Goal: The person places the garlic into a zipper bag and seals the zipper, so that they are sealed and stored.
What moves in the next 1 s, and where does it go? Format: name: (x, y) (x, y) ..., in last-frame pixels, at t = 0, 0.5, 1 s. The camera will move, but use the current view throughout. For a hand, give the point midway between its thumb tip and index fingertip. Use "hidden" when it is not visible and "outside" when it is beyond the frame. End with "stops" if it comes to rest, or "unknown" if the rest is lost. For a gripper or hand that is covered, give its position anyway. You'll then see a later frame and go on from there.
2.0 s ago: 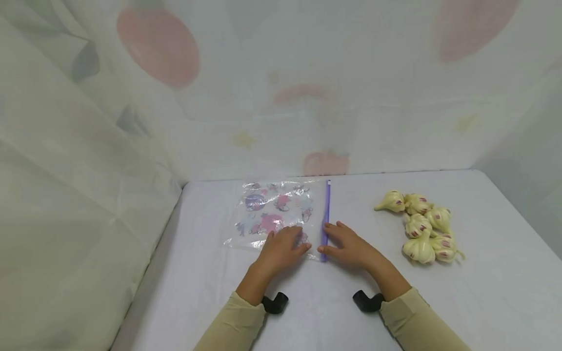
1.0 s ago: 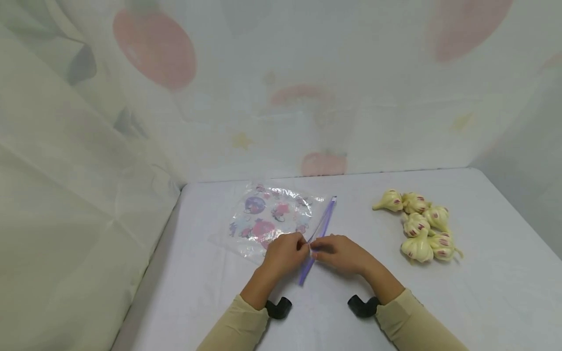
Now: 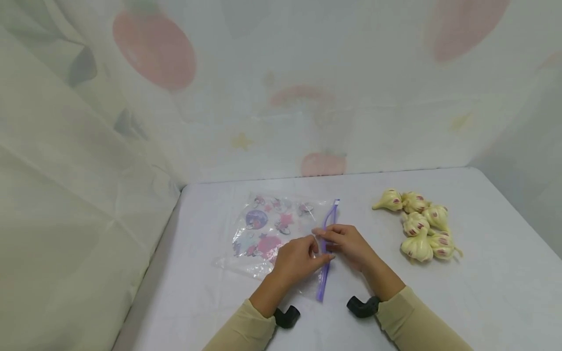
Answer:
left hand: (318, 256) (305, 242) (304, 241)
right hand: (312, 236) (314, 232) (340, 212)

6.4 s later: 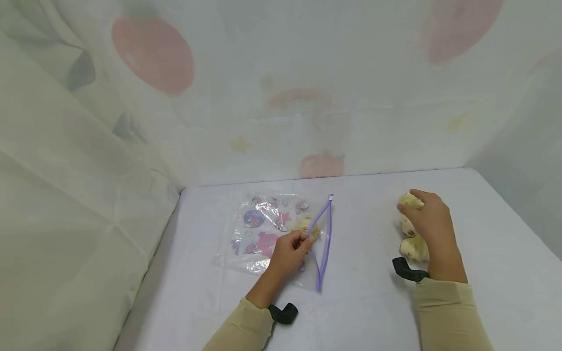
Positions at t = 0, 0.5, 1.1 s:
garlic bulb: (408, 225) (405, 224) (387, 220)
right hand: (400, 197) (399, 211) (379, 219)

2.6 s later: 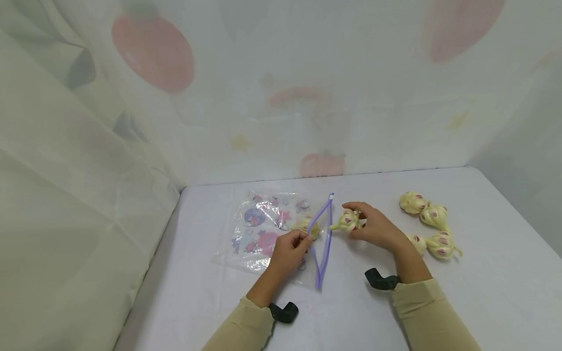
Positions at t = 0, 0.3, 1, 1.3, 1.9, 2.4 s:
garlic bulb: (349, 220) (333, 230) (321, 232) (320, 230) (317, 229) (301, 222)
right hand: (341, 220) (326, 233) (313, 235) (314, 233) (312, 230) (307, 228)

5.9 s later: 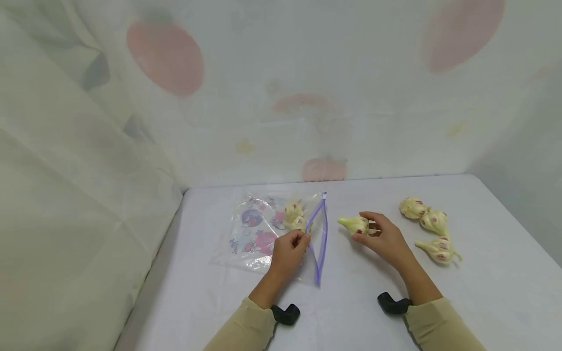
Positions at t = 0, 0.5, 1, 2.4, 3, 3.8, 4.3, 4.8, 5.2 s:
garlic bulb: (358, 226) (328, 230) (321, 225) (304, 215) stops
garlic bulb: (413, 208) (413, 208) (413, 208) (413, 208) (406, 207) (398, 206) (383, 210) stops
right hand: (351, 226) (319, 230) (312, 225) (319, 217) (390, 188) (391, 203) (375, 209) (374, 216) (377, 208)

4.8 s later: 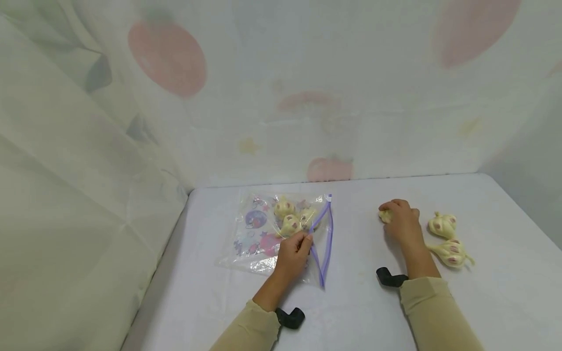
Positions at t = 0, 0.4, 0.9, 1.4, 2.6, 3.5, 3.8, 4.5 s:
garlic bulb: (386, 214) (389, 211) (396, 206) (389, 204) (345, 223) (323, 234) (324, 233) (300, 229)
right hand: (381, 218) (384, 209) (388, 204) (380, 196) (337, 222) (317, 235) (315, 234) (307, 233)

